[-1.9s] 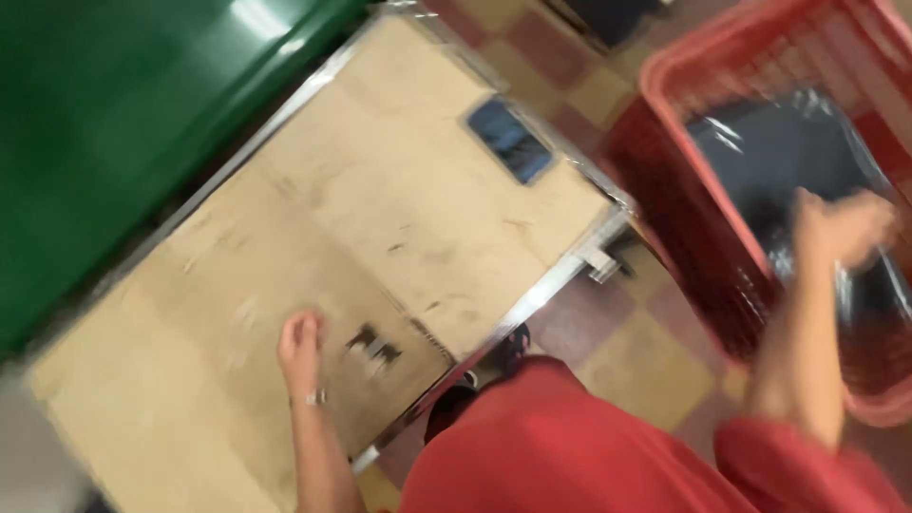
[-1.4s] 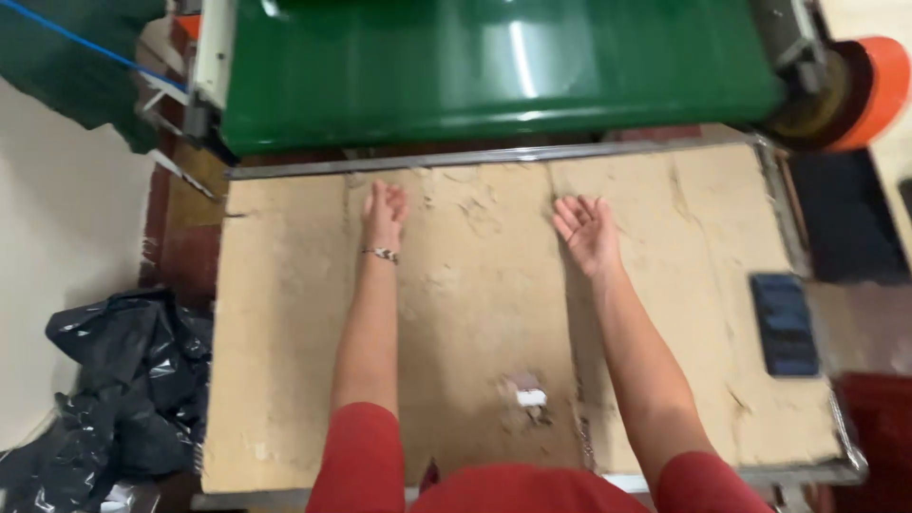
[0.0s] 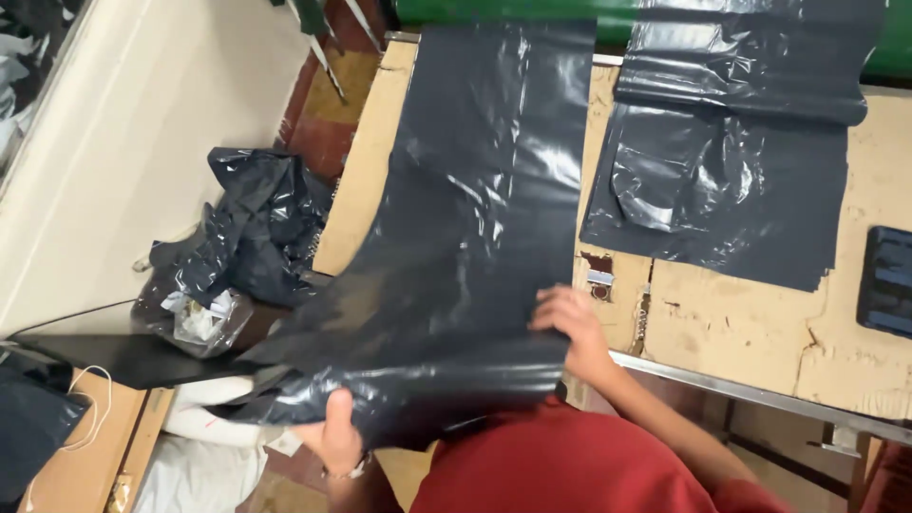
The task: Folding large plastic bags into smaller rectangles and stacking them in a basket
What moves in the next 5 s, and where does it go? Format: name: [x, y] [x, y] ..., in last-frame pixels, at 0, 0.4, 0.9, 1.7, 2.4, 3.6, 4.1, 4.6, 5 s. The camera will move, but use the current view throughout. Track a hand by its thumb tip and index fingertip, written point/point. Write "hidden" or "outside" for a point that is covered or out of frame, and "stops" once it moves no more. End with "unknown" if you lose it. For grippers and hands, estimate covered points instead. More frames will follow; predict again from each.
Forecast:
black plastic bag: [456, 249] [452, 162] [483, 150] [493, 149] [487, 160] [477, 239] [460, 235] [440, 230] [440, 230]
black plastic bag: [730, 128] [730, 128] [730, 128] [730, 128] [730, 128] [730, 128] [730, 128] [703, 162] [711, 152]
left hand: [341, 383]/[310, 370] [391, 130]/[387, 95] [390, 235]/[374, 227] [507, 180]/[495, 149] [414, 115]/[455, 129] [451, 229]/[454, 239] [417, 209]/[406, 195] [663, 199]/[683, 192] [657, 210]/[656, 215]
right hand: [532, 332]/[534, 323] [574, 224]/[574, 204] [570, 176]/[582, 167] [582, 94]/[605, 74] [552, 104]/[550, 92] [470, 299]/[467, 294] [585, 264]/[583, 260] [825, 171]/[848, 178] [825, 150]/[849, 156]

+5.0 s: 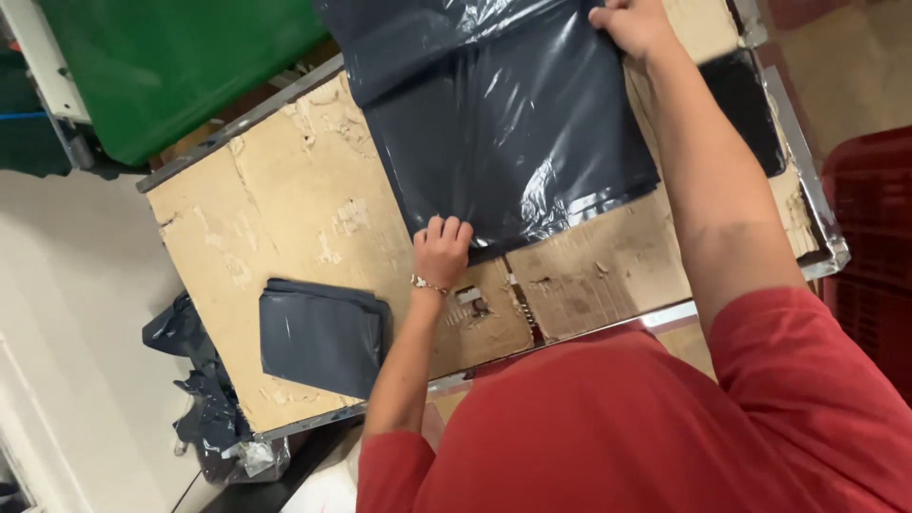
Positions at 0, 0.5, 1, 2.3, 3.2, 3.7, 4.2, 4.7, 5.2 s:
black plastic bag: [492, 93] [459, 129] [440, 160] [441, 160] [444, 143] [456, 203] [475, 231] [483, 273] [546, 241]
left hand: [459, 229]/[461, 235] [491, 278]/[456, 243] [486, 254]/[458, 229] [332, 252]/[393, 226] [511, 184]/[485, 150] [352, 169]/[406, 154] [412, 220]/[380, 208] [538, 321]/[530, 310] [506, 216]/[492, 225]
right hand: [591, 18]/[613, 15] [590, 105]/[589, 90] [555, 153]/[568, 89] outside/[551, 8] [503, 16]/outside [541, 128]/[543, 116] [650, 227]/[613, 199] [533, 319]/[509, 294] [627, 249]/[623, 269]

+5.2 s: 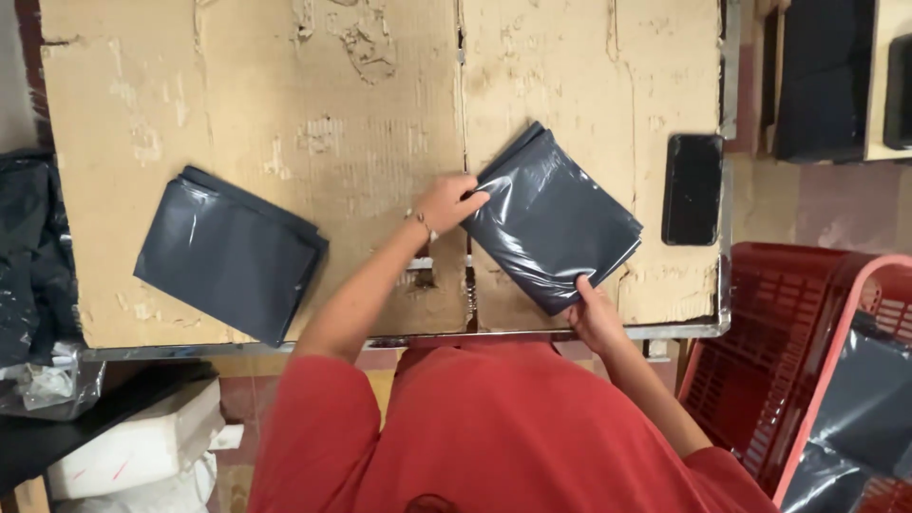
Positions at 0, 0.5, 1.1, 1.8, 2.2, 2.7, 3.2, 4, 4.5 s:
black plastic bag: [553, 218] [569, 222] [236, 254] [236, 249] [302, 337] [830, 446] [837, 391] [822, 375] [830, 377]
left hand: [488, 193]/[469, 198] [529, 199]/[515, 178] [177, 231]/[146, 231] [203, 209]/[163, 189] [283, 348]/[295, 328] [589, 434]/[591, 411] [840, 435]/[855, 432] [767, 417]/[757, 382] [821, 447]/[809, 407]
right hand: [578, 264]/[568, 281] [581, 266]/[587, 264] [290, 285]/[299, 286] [246, 364]/[220, 332] [343, 335]/[355, 282] [848, 503]/[852, 493] [853, 427]/[850, 427] [871, 352]/[906, 339] [874, 340]/outside

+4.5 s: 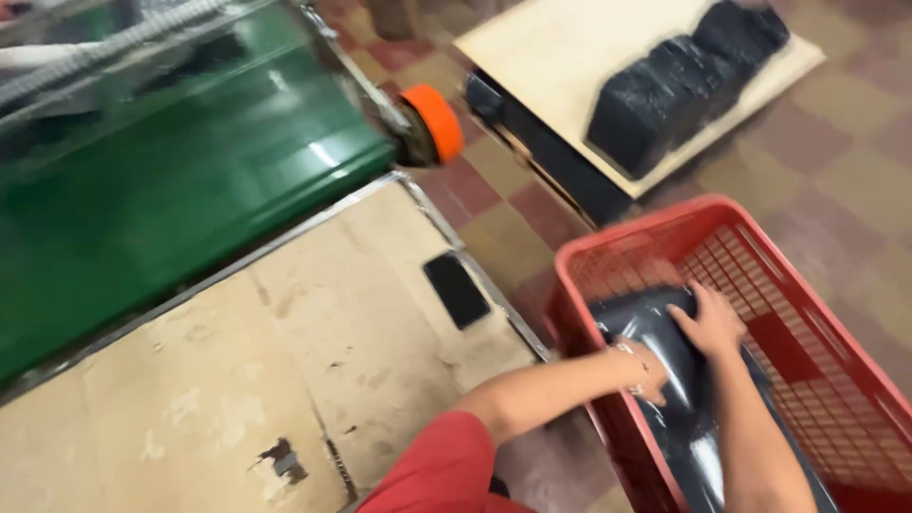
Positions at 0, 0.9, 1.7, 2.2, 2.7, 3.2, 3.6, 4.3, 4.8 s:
black plastic bag: hidden outside outside outside [100, 265] [219, 320] stops
left hand: [665, 408]/[649, 382] outside [117, 376]/[116, 379] [42, 369]/[68, 364] outside/[19, 451] outside outside outside [139, 510]/[103, 484]
right hand: [669, 303]/[688, 279] [283, 432]/[283, 428] [269, 285]/[275, 279] [247, 249]/[252, 254] [308, 348]/[310, 355] outside [174, 445]/[175, 439] [226, 511]/[243, 486] [129, 390]/[121, 350]

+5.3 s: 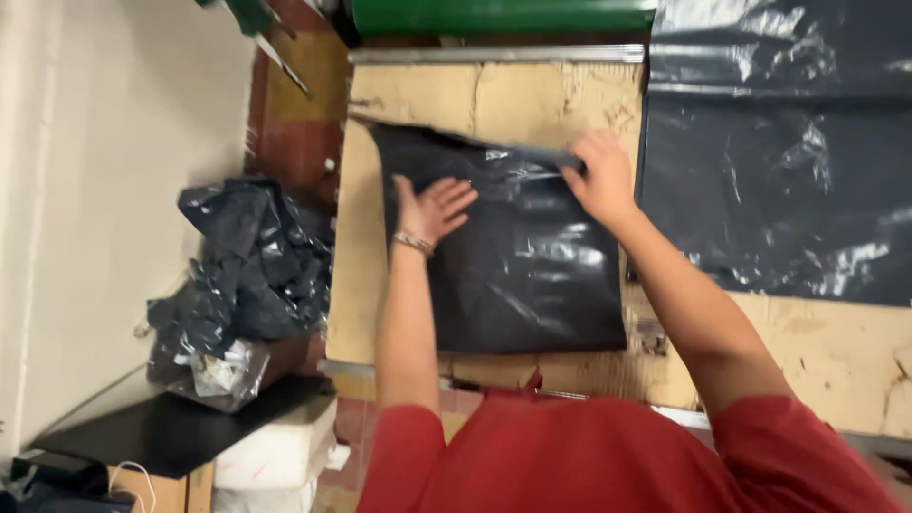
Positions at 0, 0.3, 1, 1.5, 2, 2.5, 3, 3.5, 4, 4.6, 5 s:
black plastic bag: [506, 242] [495, 280] [494, 287] [497, 313] [536, 304] [456, 307] stops
black plastic bag: [784, 135] [784, 135] [784, 135] [784, 135] [784, 135] [784, 135] [850, 133] [844, 127] [849, 128] [890, 139] [834, 144]
left hand: [402, 177]/[452, 183] [372, 211]/[386, 212] [469, 294]/[448, 254] [467, 403]/[460, 393] [466, 278]/[464, 272] [564, 278]/[551, 244] [792, 281]/[792, 226] [829, 266]/[808, 216] [784, 270]/[790, 231] [727, 269]/[738, 259] [716, 283]/[727, 275]
right hand: [560, 170]/[565, 159] [580, 313]/[575, 309] [512, 266]/[529, 223] [464, 407]/[463, 379] [582, 353]/[567, 348] [879, 251]/[888, 245] [911, 172]/outside outside outside outside [856, 231]/outside

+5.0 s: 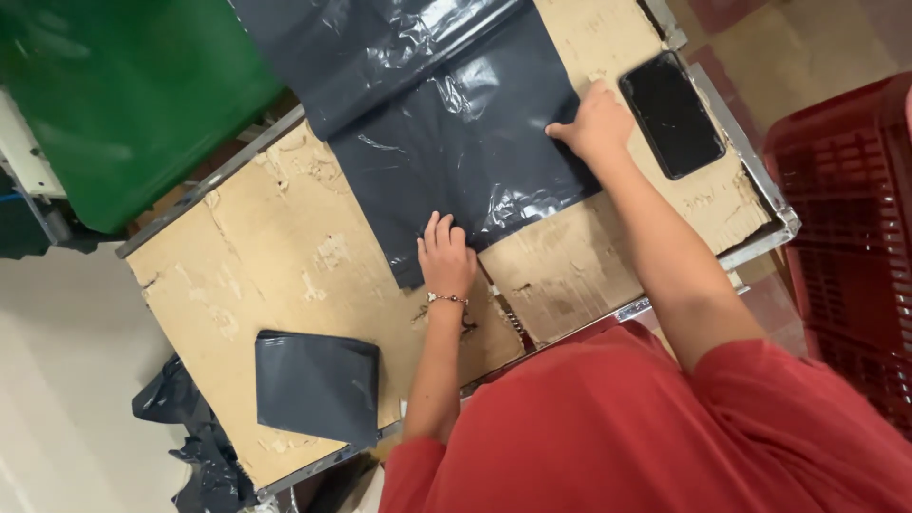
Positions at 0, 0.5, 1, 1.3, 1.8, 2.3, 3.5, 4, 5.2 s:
black plastic bag: [435, 107] [426, 117] [422, 136] [458, 342] [461, 365] [454, 165] [454, 158] [477, 235] [543, 231]
left hand: [460, 250]/[461, 240] [497, 258]/[466, 218] [420, 273]/[417, 260] outside/[416, 507] [375, 455]/[383, 475] [334, 159]/[328, 165] [406, 144]/[435, 132] [376, 224]/[365, 219] [474, 230]/[462, 234]
right hand: [544, 131]/[597, 99] [553, 129]/[572, 106] [541, 124]/[546, 64] [698, 274]/[689, 222] [695, 314]/[698, 289] [482, 38]/[492, 40] [498, 35]/[494, 10] [582, 223]/[572, 228] [601, 265]/[584, 276]

